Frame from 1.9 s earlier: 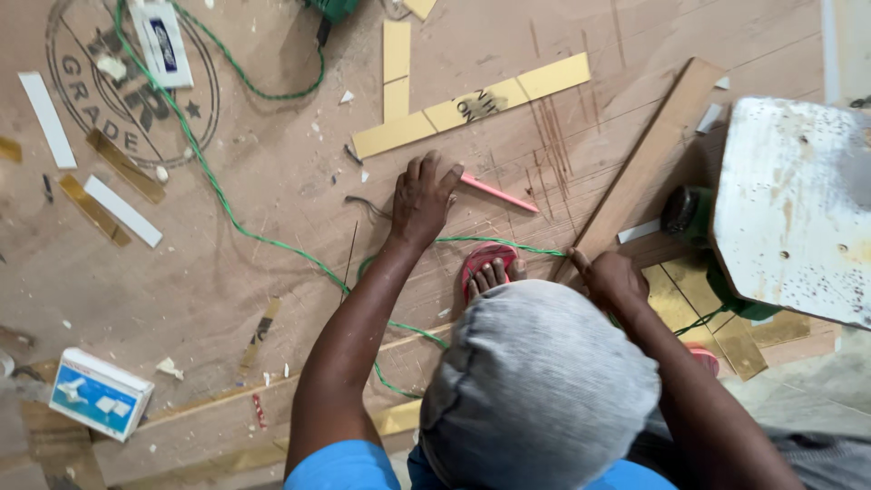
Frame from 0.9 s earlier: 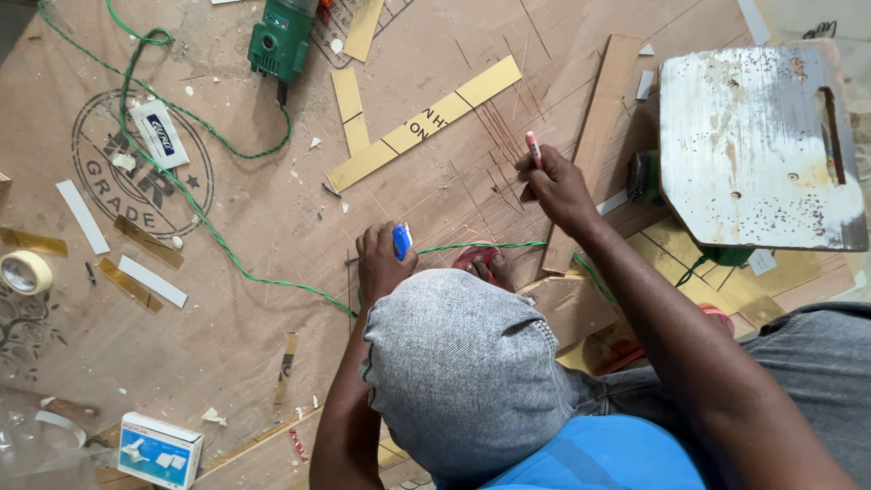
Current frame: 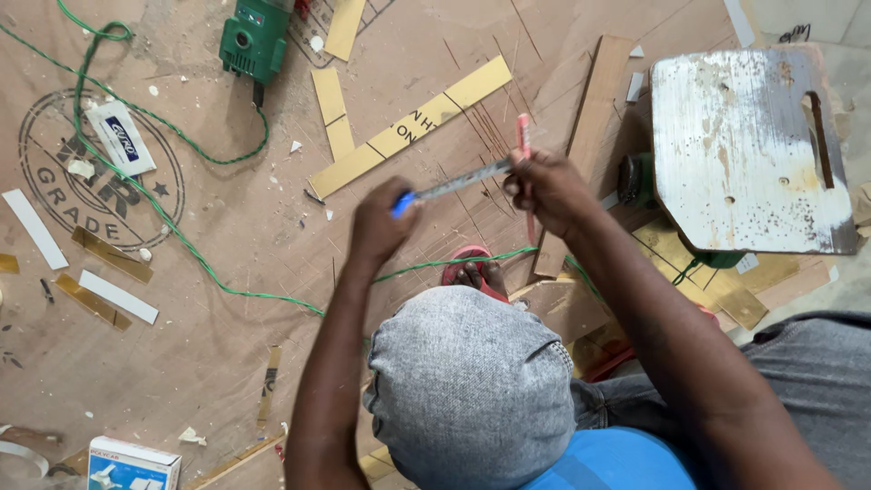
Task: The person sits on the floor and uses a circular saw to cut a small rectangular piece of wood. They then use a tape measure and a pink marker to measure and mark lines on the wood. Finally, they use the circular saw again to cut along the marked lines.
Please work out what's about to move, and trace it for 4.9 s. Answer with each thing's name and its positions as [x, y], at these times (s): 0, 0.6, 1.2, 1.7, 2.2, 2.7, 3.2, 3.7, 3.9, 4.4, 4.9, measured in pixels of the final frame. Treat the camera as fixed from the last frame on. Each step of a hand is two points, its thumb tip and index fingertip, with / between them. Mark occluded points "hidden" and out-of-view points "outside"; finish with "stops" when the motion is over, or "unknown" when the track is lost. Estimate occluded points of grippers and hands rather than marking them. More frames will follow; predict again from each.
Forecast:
pink marker: [527, 174] [533, 154] [514, 151] [515, 150] [510, 150] stops
blue tape measure: [401, 206] [348, 177] [353, 173] [353, 164] [356, 163] [359, 159] stops
left hand: [419, 203]/[409, 192] [357, 170]/[352, 166] [365, 169]/[359, 167] [362, 165]/[359, 163] [367, 163]/[363, 160] [371, 158]/[366, 155] [367, 159]/[363, 154] stops
right hand: [514, 154]/[510, 166] [524, 162]/[524, 146] [491, 145]/[489, 138] [491, 144]/[491, 136] [489, 144]/[477, 122] stops

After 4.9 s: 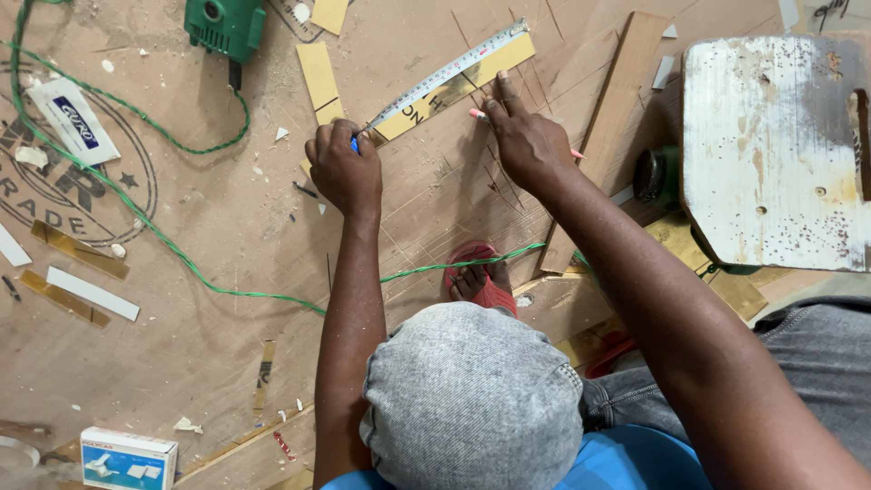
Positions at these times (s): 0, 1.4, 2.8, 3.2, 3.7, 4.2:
pink marker: [525, 133] [510, 87] [474, 100] stops
right hand: [506, 125]/[489, 97] [490, 89]/[482, 85] [433, 103]/[440, 99] [435, 104]/[442, 97] stops

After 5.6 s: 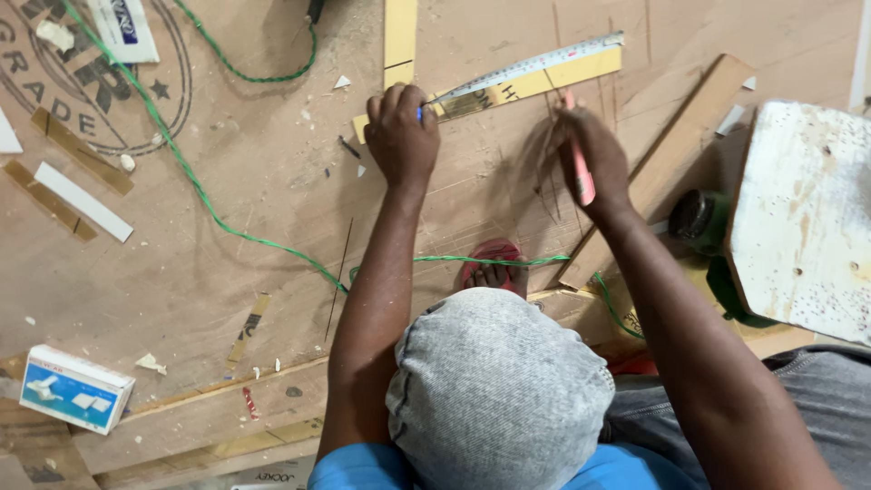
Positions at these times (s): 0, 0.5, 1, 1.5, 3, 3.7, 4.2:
pink marker: [577, 150] [582, 160] [582, 160] [598, 144] [540, 121] stops
right hand: [563, 137]/[560, 109] [561, 156]/[563, 120] [563, 154]/[565, 120] [570, 127]/[570, 106] [505, 113]/[505, 104] stops

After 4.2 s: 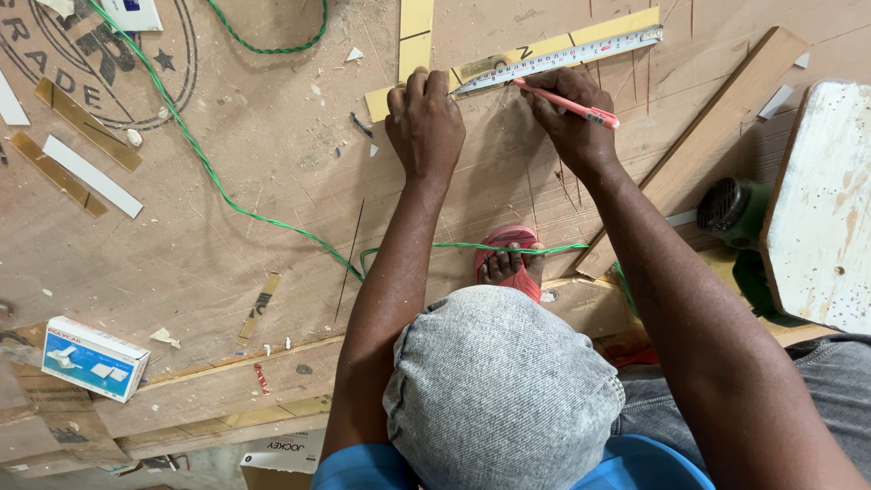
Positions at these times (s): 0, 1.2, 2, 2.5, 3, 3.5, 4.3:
pink marker: [568, 103] [569, 99] [569, 99] [649, 127] [686, 204] [658, 219] [643, 219]
blue tape measure: [445, 98] [445, 95] [446, 95] [445, 101] [424, 182] [443, 191] [392, 200]
long yellow strip with black lettering: [513, 61] [513, 61] [513, 61] [513, 61] [513, 61] [513, 61] [605, 6]
left hand: [448, 104]/[440, 80] [449, 100]/[441, 81] [448, 101]/[441, 80] [450, 96]/[445, 87] [436, 175]/[425, 172] [458, 184]/[445, 166] [543, 51]/[550, 1]
right hand: [528, 94]/[531, 86] [530, 92]/[532, 84] [530, 90]/[533, 83] [603, 102]/[595, 93] [662, 177]/[665, 164] [645, 208]/[649, 183] [607, 221]/[673, 177]

